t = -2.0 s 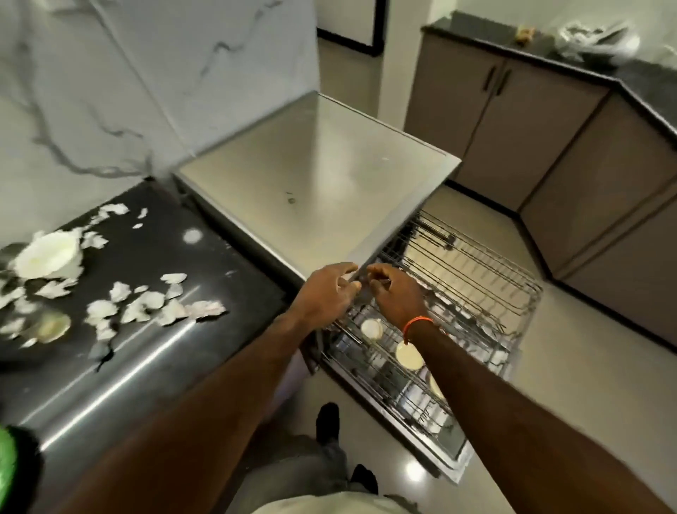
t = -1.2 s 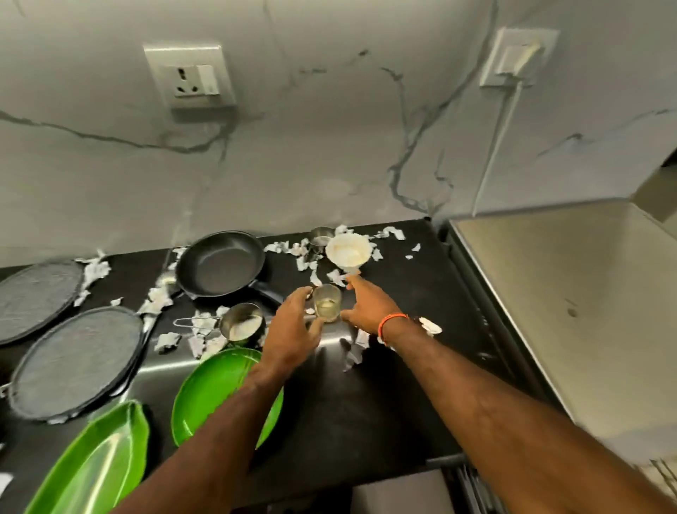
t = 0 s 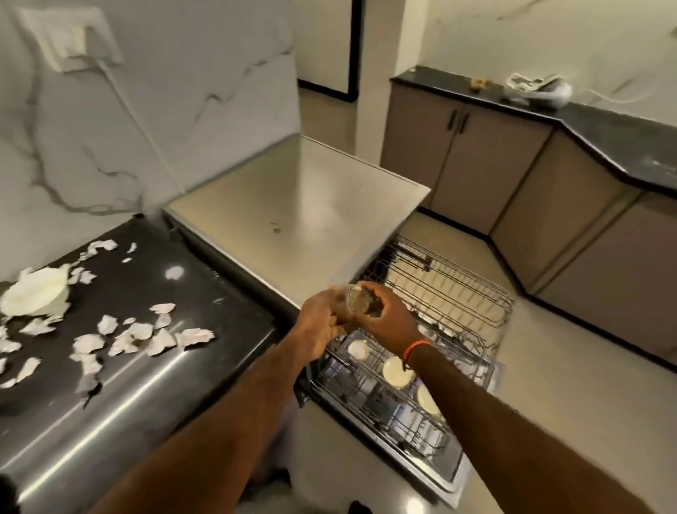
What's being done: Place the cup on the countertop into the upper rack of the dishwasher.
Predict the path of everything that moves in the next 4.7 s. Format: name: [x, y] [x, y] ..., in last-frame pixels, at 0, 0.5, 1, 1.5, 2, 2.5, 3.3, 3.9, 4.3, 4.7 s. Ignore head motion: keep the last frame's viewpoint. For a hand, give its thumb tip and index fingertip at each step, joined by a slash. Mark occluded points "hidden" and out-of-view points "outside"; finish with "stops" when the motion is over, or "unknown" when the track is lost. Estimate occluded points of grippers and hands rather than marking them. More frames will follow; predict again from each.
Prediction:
small clear glass: [357, 301] [391, 315] [371, 320] [375, 318] hidden hidden hidden hidden hidden hidden
large steel measuring cup: outside outside outside outside outside outside outside outside outside [123, 314]
left hand: [345, 296]/[358, 297] [380, 303]/[388, 309] [366, 304]/[370, 311] [370, 307]/[365, 305] [363, 325]/[353, 307] [165, 400]/[150, 374] outside outside outside [120, 349]/[85, 308]
right hand: [347, 316]/[358, 289] [384, 319]/[395, 306] [368, 320]/[377, 306] [381, 322]/[391, 308] [381, 321]/[379, 307] [206, 375]/[195, 363] outside outside outside [138, 332]/[128, 298]

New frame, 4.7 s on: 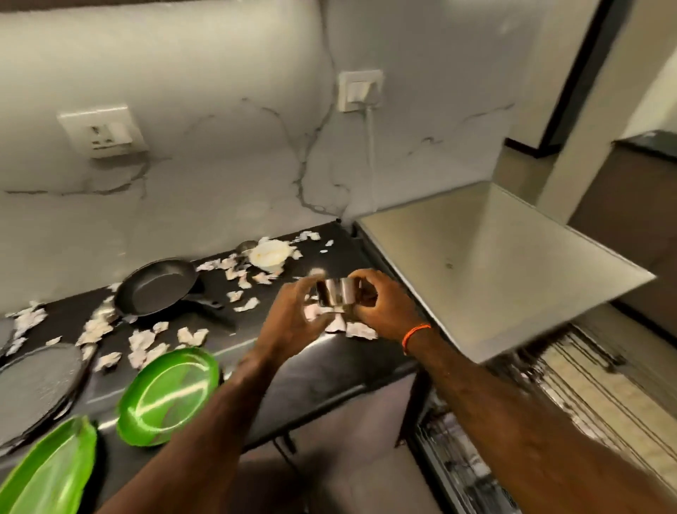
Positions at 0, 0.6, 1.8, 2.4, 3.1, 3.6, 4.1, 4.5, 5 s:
large steel measuring cup: [338, 291] [623, 382] [589, 381] [584, 383] [584, 383] hidden hidden hidden hidden
small steel measuring cup: [248, 249] [248, 249] [248, 249] [248, 249] [248, 249] [248, 249] [248, 249] [241, 252] [228, 259]
left hand: [333, 317]/[324, 277] [611, 408]/[628, 348] [580, 383]/[591, 363] [596, 389]/[607, 364] [462, 372]/[462, 348] [257, 349]/[258, 333] [199, 302]/[201, 288] [214, 263]/[214, 253] [230, 247]/[222, 252]
right hand: [347, 309]/[349, 281] [640, 394]/[632, 390] [595, 384]/[592, 389] [622, 400]/[628, 404] [499, 359]/[494, 344] [290, 313]/[284, 307] [232, 275]/[239, 278] [233, 277]/[234, 284] [244, 277]/[245, 281]

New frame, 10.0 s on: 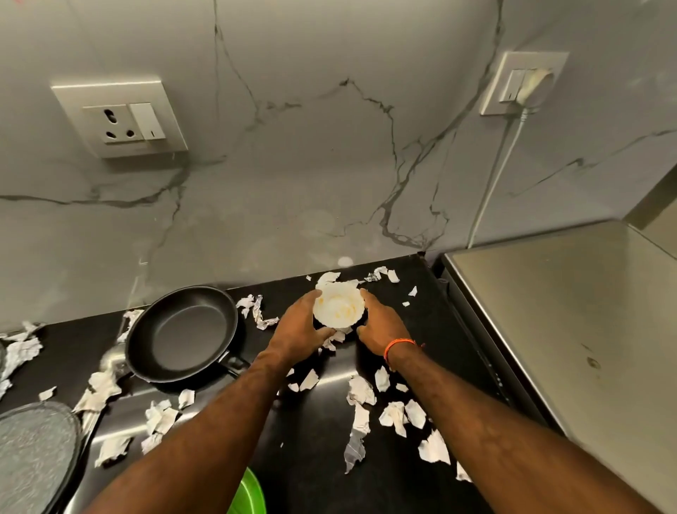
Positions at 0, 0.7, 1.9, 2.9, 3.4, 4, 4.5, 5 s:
small white bowl: [340, 306] [488, 417] outside outside stops
left hand: [333, 333]/[317, 294] [497, 402]/[505, 399] outside outside outside outside outside outside
right hand: [364, 330]/[364, 291] [510, 449]/[502, 436] outside outside outside outside outside outside

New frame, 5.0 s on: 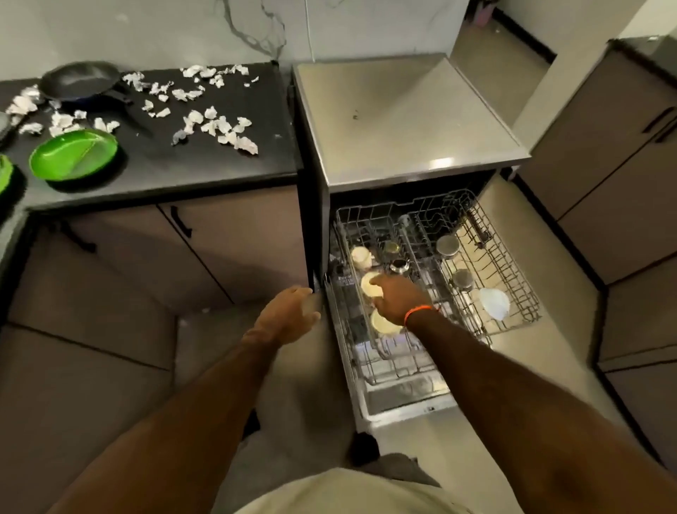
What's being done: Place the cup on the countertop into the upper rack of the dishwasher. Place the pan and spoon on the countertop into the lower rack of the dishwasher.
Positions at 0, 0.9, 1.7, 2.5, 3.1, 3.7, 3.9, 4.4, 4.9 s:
upper wire dishwasher rack: [428, 276] [428, 276] [428, 276] [431, 278] [416, 229] [401, 200] [400, 197] [399, 204] [399, 204]
left hand: [317, 315]/[307, 289] [449, 423]/[424, 385] [522, 405]/[490, 371] [438, 347]/[448, 333] [415, 283]/[422, 268] [388, 215]/[384, 217] [391, 213]/[385, 210] [413, 260]/[397, 245] [461, 348]/[432, 327]
right hand: [377, 298]/[373, 281] [499, 410]/[486, 380] [589, 366]/[565, 349] [507, 334]/[486, 328] [475, 279]/[465, 271] [441, 213]/[429, 206] [439, 207]/[429, 201] [457, 244]/[450, 234] [502, 319]/[483, 305]

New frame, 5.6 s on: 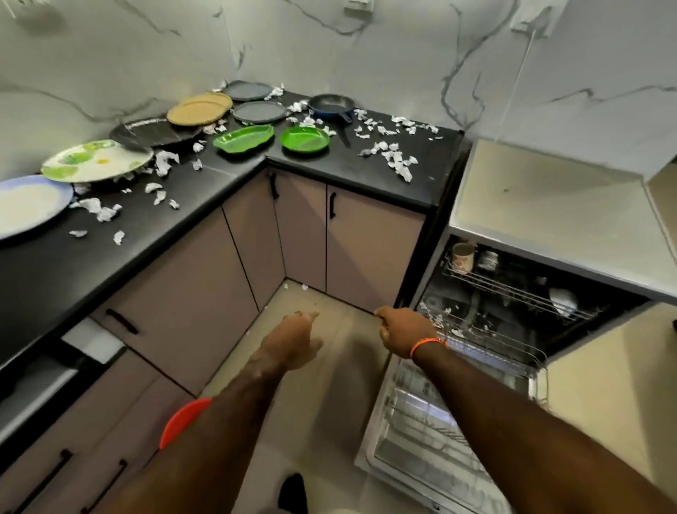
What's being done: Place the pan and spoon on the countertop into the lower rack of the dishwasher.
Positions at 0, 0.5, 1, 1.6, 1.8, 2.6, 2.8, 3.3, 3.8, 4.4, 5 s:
black frying pan: [331, 105] [331, 105] [331, 105] [331, 105] [331, 105] [331, 105] [331, 104] [358, 97] [439, 157] [471, 271] [474, 355]
left hand: [322, 338]/[315, 308] [307, 246]/[307, 224] [304, 181]/[300, 165] [299, 136]/[297, 126] [298, 135]/[297, 126] [318, 124]/[318, 116] [318, 122]/[318, 116] [346, 91]/[346, 93] [420, 141]/[423, 145] [469, 252]/[475, 255] [498, 349]/[523, 371]
right hand: [384, 328]/[377, 312] [358, 273]/[358, 267] [344, 179]/[339, 176] [327, 135]/[329, 132] [320, 133]/[326, 131] [339, 118]/[351, 120] [338, 120]/[342, 128] [356, 126]/[358, 130] [423, 176]/[425, 183] [475, 317]/[475, 316] [457, 365]/[464, 378]

